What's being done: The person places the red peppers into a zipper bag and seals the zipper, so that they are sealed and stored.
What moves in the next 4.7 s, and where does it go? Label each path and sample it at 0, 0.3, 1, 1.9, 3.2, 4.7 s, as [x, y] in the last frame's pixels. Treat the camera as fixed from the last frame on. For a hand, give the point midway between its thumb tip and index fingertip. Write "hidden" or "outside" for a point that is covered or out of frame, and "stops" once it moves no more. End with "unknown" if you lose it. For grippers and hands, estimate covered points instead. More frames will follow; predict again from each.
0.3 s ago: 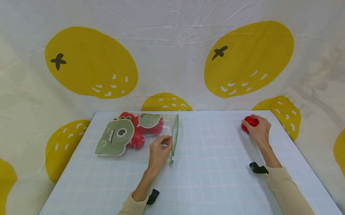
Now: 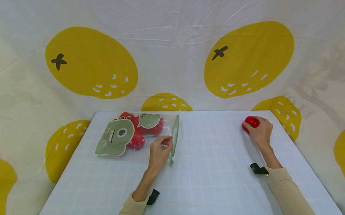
red bell pepper: [251, 124] [252, 125] [251, 126] [233, 125] [204, 124] [174, 136]
right hand: [252, 121] [255, 121] [255, 122] [236, 121] [206, 120] [174, 132]

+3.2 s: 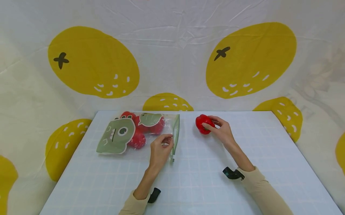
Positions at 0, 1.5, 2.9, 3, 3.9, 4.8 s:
red bell pepper: [205, 124] [175, 136] [167, 138] [166, 138] [156, 140] [155, 142]
right hand: [207, 120] [175, 131] [171, 135] [171, 135] [168, 140] [173, 136]

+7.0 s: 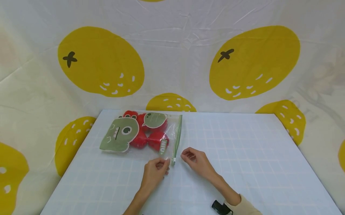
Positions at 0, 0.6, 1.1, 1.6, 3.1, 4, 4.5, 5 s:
left hand: [169, 164] [174, 167] [175, 166] [176, 164] stops
right hand: [181, 158] [176, 161] [174, 162] [174, 160] [176, 145] [176, 137] [176, 132] [176, 128]

